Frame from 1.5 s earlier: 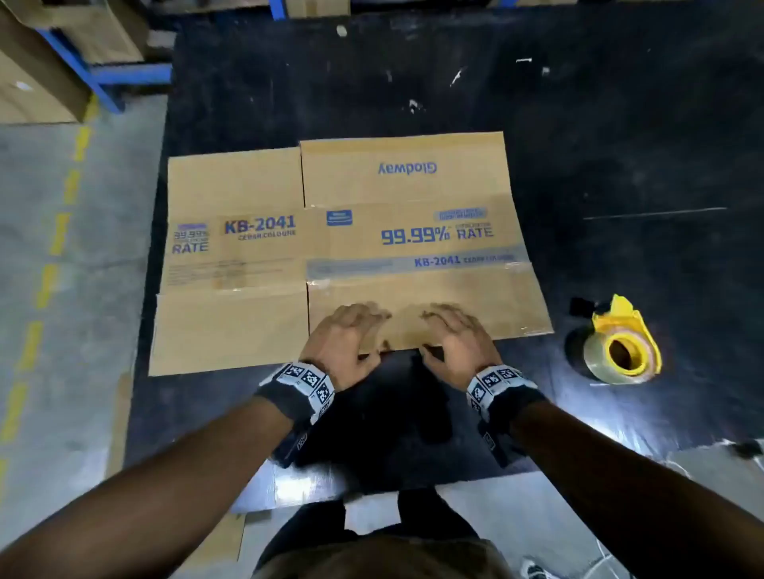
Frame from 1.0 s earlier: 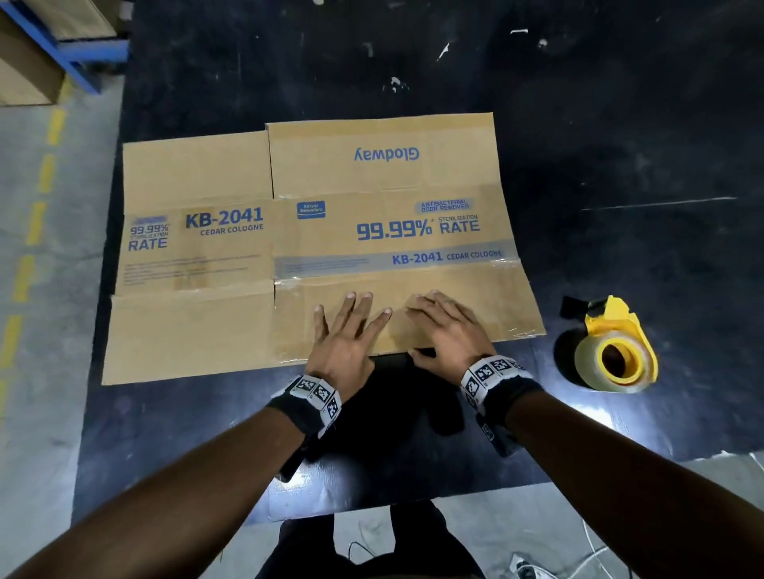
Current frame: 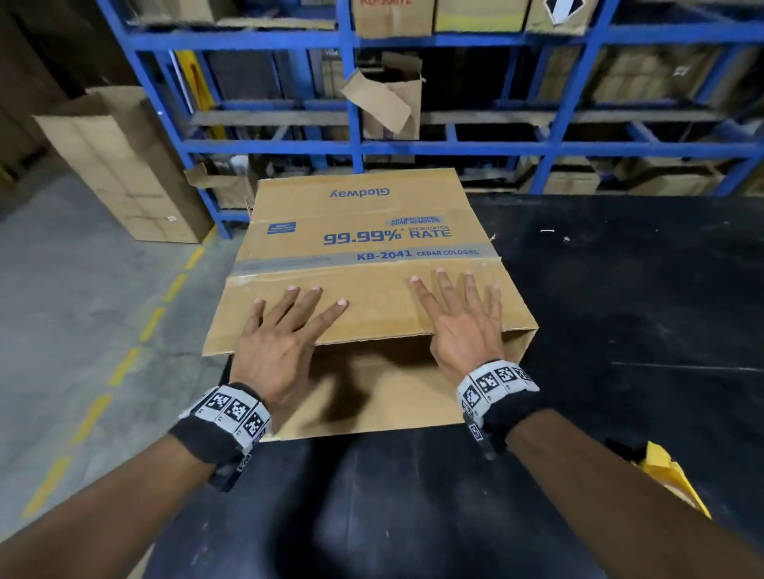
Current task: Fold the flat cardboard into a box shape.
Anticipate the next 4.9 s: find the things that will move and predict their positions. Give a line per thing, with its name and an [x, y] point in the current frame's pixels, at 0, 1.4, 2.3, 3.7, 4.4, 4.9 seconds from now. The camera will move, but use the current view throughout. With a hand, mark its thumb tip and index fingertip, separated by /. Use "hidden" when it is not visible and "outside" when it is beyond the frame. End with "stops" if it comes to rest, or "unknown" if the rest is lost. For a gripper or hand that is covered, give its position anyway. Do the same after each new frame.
brown cardboard box with blue print: [368, 293] [376, 291] [385, 288] [347, 309] [346, 309] [344, 301]
left hand: [302, 346]/[337, 304] [329, 429]/[285, 386] [316, 437]/[296, 409] [224, 331]/[235, 353] [219, 347]/[241, 359] [227, 345]/[180, 323]
right hand: [448, 326]/[419, 273] [445, 415]/[477, 370] [443, 416]/[456, 370] [462, 311]/[466, 318] [466, 320]/[454, 334] [459, 324]/[501, 292]

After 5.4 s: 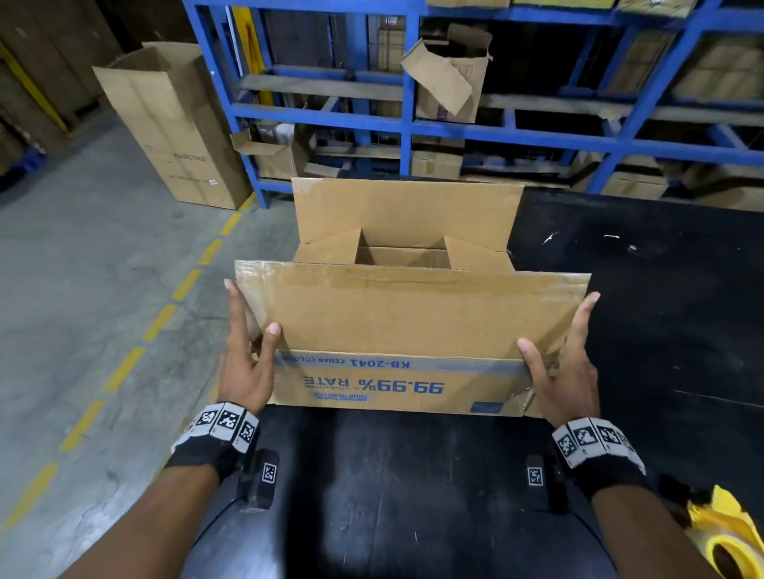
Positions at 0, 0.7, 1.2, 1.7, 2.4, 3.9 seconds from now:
brown cardboard box with blue print: [406, 304] [407, 315] [405, 334] [403, 322] [418, 309] [413, 362]
left hand: [278, 320]/[232, 278] [302, 391]/[264, 327] [314, 371]/[300, 334] [319, 351]/[293, 309] [311, 326]/[286, 281] [345, 373]/[316, 312]
right hand: [523, 337]/[598, 295] [499, 413]/[560, 339] [491, 382]/[510, 341] [491, 369]/[518, 320] [526, 349]/[561, 296] [495, 403]/[549, 339]

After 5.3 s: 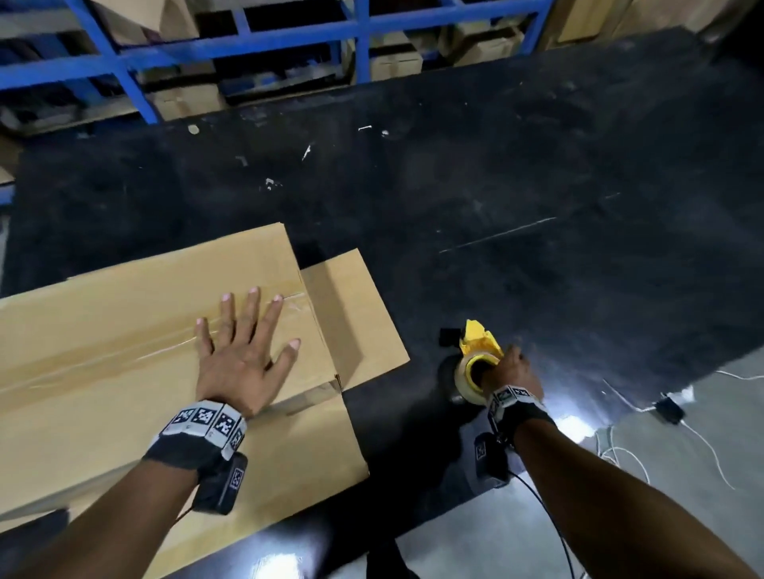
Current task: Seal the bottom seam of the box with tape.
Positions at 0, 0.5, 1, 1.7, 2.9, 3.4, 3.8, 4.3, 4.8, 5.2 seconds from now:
yellow tape dispenser with clear tape roll: [479, 361] [419, 276] outside outside outside outside outside outside [45, 310] [197, 251]
left hand: [293, 341]/[277, 298] [260, 332]/[238, 284] outside outside outside outside outside outside [132, 384]/[119, 301] [171, 377]/[155, 298]
right hand: [491, 369]/[509, 352] [425, 290]/[440, 257] [99, 316]/[105, 263] outside [30, 375]/outside [20, 376]/outside [16, 379]/outside [129, 338]/[74, 292] [207, 318]/[165, 279] [302, 279]/[258, 238]

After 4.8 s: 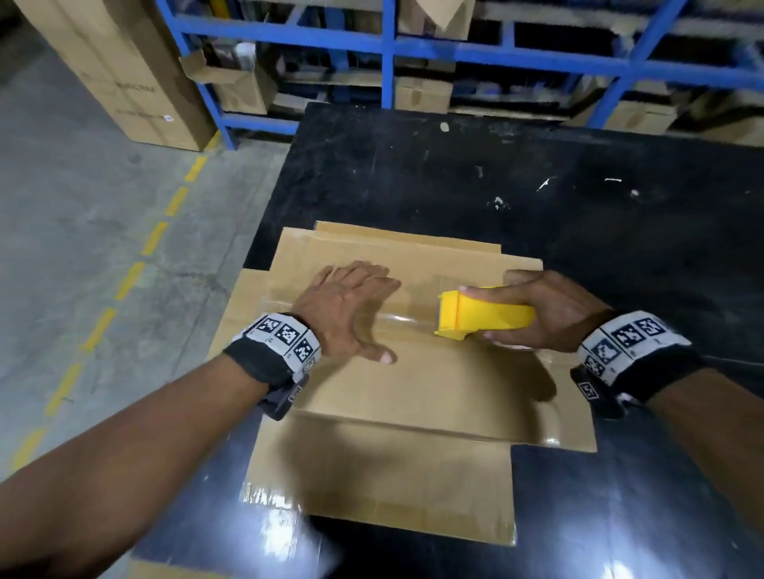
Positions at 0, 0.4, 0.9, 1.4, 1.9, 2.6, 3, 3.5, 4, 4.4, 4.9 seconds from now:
yellow tape dispenser with clear tape roll: [482, 315] [586, 318] [653, 340] [601, 346] [647, 341] [622, 315] [580, 324] [589, 322] [581, 302] [570, 312] [568, 319]
left hand: [394, 359]/[398, 279] [412, 365]/[415, 284] [415, 365]/[418, 284] [549, 413]/[552, 327] [573, 367]/[554, 319] [585, 252]/[593, 240] [538, 270]/[554, 254] [548, 237]/[549, 223] [534, 251]/[536, 236] [533, 244]/[528, 231] [504, 355]/[523, 264]
right hand: [486, 337]/[461, 284] [592, 344]/[563, 284] [656, 367]/[629, 308] [603, 358]/[573, 317] [639, 350]/[648, 302] [594, 337]/[671, 290] [550, 342]/[620, 302] [565, 339]/[616, 291] [563, 310]/[601, 273] [553, 319]/[591, 283] [552, 323]/[590, 290]

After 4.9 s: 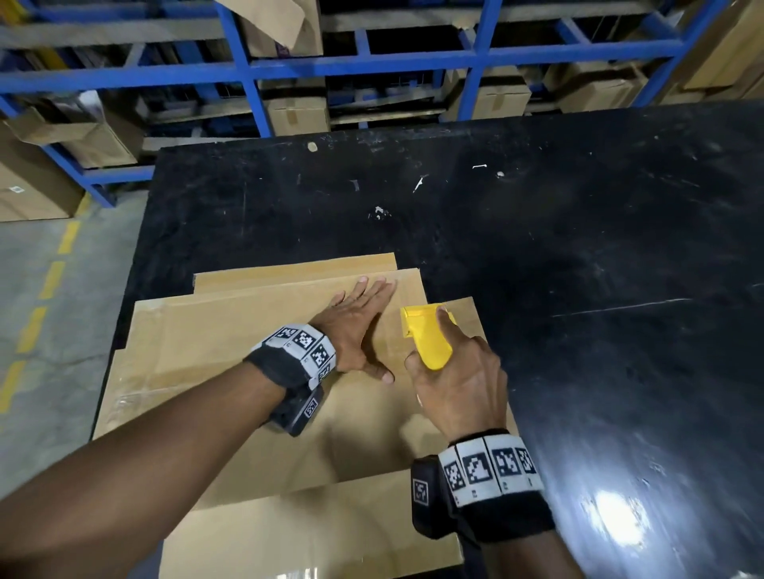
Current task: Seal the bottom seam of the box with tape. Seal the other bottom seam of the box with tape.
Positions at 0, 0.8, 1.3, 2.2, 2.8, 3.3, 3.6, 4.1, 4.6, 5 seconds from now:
yellow tape dispenser with clear tape roll: [429, 337] [474, 561] outside [417, 449] [143, 474] [3, 519] outside outside [9, 485] [114, 461]
left hand: [391, 382]/[391, 281] [387, 382]/[405, 296] [389, 378]/[411, 310] [372, 372]/[379, 342] [118, 379]/[164, 352] [19, 432]/[81, 373] outside/[20, 372] outside outside outside
right hand: [412, 347]/[444, 301] outside/[486, 509] [442, 578]/[458, 553] [410, 488]/[435, 410] [156, 509]/[149, 441] [25, 563]/outside outside [36, 526]/outside [30, 519]/[2, 466] [108, 507]/[125, 442]

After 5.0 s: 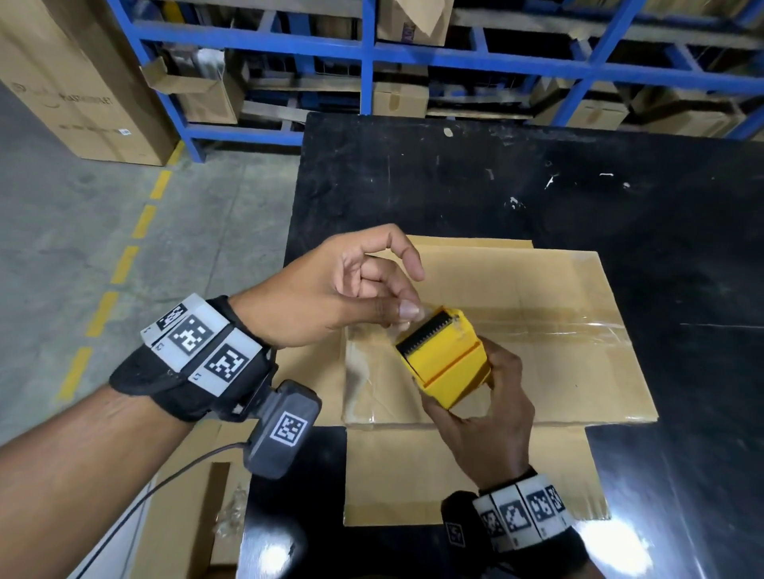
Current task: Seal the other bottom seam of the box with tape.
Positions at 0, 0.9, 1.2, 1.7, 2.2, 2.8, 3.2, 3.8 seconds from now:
yellow tape dispenser with clear tape roll: [444, 358] [423, 355] [407, 330] [383, 292] [368, 279] [365, 279] [365, 284] [362, 287]
left hand: [412, 314]/[415, 282] [392, 309]/[392, 280] [386, 278]/[394, 262] [360, 220]/[364, 206] [370, 231]/[377, 220] [368, 222]/[375, 213] [368, 244]/[375, 235] [365, 231]/[350, 232]
right hand: [423, 396]/[473, 341] [408, 384]/[463, 321] [393, 359]/[436, 299] [358, 314]/[394, 265] [348, 294]/[378, 256] [342, 300]/[375, 255] [342, 299]/[374, 263] [341, 297]/[374, 262]

